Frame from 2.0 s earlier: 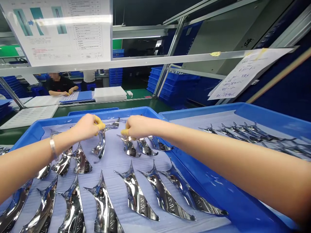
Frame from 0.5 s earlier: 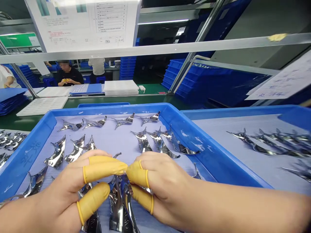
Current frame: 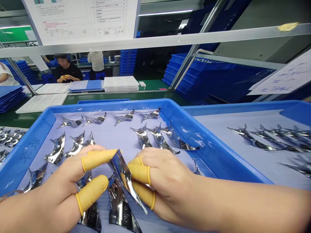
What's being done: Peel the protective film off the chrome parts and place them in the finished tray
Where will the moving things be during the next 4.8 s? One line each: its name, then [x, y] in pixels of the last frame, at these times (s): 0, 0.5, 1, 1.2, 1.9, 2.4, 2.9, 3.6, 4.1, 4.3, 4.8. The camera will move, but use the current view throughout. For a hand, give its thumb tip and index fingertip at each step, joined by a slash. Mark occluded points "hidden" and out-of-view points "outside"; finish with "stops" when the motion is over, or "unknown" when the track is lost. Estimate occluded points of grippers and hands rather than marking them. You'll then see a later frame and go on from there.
curved chrome trim piece: [126, 178] [119, 177] [121, 168] [121, 166] [121, 164] [118, 172] [115, 167] [121, 170] [120, 172] [120, 172] [123, 172]
left hand: [99, 180]/[111, 153] [101, 169]/[110, 148] [106, 174]/[116, 145] [106, 175]/[117, 146] [105, 177]/[121, 156] [102, 193]/[128, 165] [104, 157]/[113, 170] [109, 172]/[124, 164] [107, 177]/[121, 168] [109, 175]/[116, 169] [112, 185]/[118, 181]
right hand: [132, 180]/[133, 184] [132, 176]/[127, 187] [126, 165]/[127, 172] [127, 167]/[131, 171] [123, 153]/[128, 160] [115, 167]/[117, 168] [119, 159]/[124, 162] [125, 163]/[131, 168] [126, 163]/[129, 167] [126, 163]/[131, 168] [129, 169]/[132, 174]

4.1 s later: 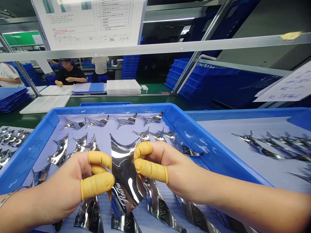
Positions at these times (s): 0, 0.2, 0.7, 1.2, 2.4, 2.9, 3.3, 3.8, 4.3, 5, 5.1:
curved chrome trim piece: [125, 176] [126, 176] [128, 175] [126, 171] [128, 181] [127, 175] [122, 178] [134, 165] [141, 152] [134, 143] [133, 142]
curved chrome trim piece: [93, 144] [93, 144] [93, 144] [93, 144] [93, 144] [93, 144] [93, 144] [93, 144] [95, 153] [115, 160] [107, 162]
left hand: [113, 180]/[125, 172] [114, 178]/[121, 173] [118, 188]/[123, 184] [121, 182]/[124, 182] [121, 178]/[121, 174] unknown
right hand: [132, 167]/[134, 171] [131, 167]/[136, 172] [135, 173]/[137, 178] [131, 167]/[123, 169] [140, 172]/[130, 174] [131, 177]/[128, 174] [130, 175]/[131, 177] [135, 151]/[142, 157] [129, 138]/[135, 140] [134, 153]/[126, 147] [131, 165]/[121, 160]

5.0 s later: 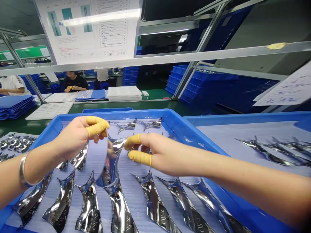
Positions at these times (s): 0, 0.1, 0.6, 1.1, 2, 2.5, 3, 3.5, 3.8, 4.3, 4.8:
curved chrome trim piece: [112, 161] [105, 163] [111, 177] [124, 172] [125, 187] [121, 167] [125, 165] [125, 165] [126, 169] [125, 171] [124, 166]
left hand: [109, 126]/[107, 131] [107, 131]/[108, 135] [105, 145]/[109, 151] [111, 191]/[118, 152] [101, 170]/[118, 163] [116, 187]/[120, 155] [114, 193]/[117, 167] [113, 199]/[112, 179] [114, 198]/[124, 179] [112, 183]/[134, 169] [117, 173]/[111, 183]
right hand: [130, 155]/[123, 150] [126, 165]/[119, 162] [117, 193]/[126, 199] [128, 182]/[130, 191] [131, 185]/[129, 183] [130, 176]/[125, 180] [129, 163]/[132, 170] [130, 158]/[134, 165] [124, 155]/[129, 160] [119, 160]/[122, 165] [127, 156]/[131, 161]

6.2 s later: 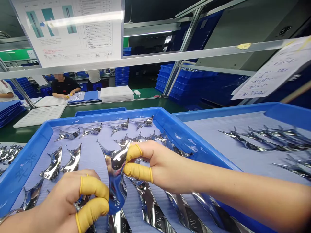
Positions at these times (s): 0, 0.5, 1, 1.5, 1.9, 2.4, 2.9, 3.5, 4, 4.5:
curved chrome trim piece: [117, 175] [114, 171] [107, 143] [109, 155] [110, 155] [105, 155] [104, 152] [102, 147] stops
curved chrome trim piece: [73, 159] [73, 159] [73, 159] [66, 168] [68, 166] [51, 163] [77, 184] [104, 187] [117, 192] [119, 189]
left hand: [105, 199]/[106, 203] [98, 186]/[101, 191] [79, 144]/[79, 141] [80, 144]/[74, 144] [80, 140]/[76, 141] [74, 129]/[73, 133] [85, 137]/[88, 139] [94, 161]/[107, 161] [99, 189]/[114, 165] [97, 182]/[113, 160]
right hand: [123, 174]/[120, 173] [120, 166]/[123, 168] [105, 140]/[113, 143] [105, 145]/[113, 146] [108, 143]/[112, 138] [105, 143]/[105, 142] [104, 170]/[101, 169] [117, 200]/[125, 201] [124, 185]/[127, 188] [125, 188]/[127, 187]

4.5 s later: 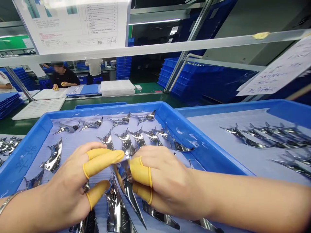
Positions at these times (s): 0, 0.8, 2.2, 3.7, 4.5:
curved chrome trim piece: [127, 184] [120, 166] [118, 163] [124, 173] [122, 178]
left hand: [100, 175]/[119, 154] [107, 203]/[113, 158] [99, 209]/[105, 186] [111, 172]/[122, 167] [111, 202]/[121, 203]
right hand: [131, 183]/[132, 182] [126, 166]/[124, 170] [119, 151]/[123, 152] [123, 166]/[124, 172] [124, 173]/[119, 176]

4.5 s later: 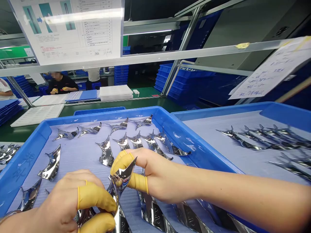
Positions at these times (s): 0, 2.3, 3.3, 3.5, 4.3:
curved chrome trim piece: [118, 184] [90, 148] stops
curved chrome trim piece: [51, 164] [51, 164] [96, 178] [106, 192] [113, 187]
right hand: [120, 179]/[116, 182] [110, 138]/[120, 144] [110, 180]/[107, 178] [115, 204]/[127, 207] [117, 200]/[120, 197]

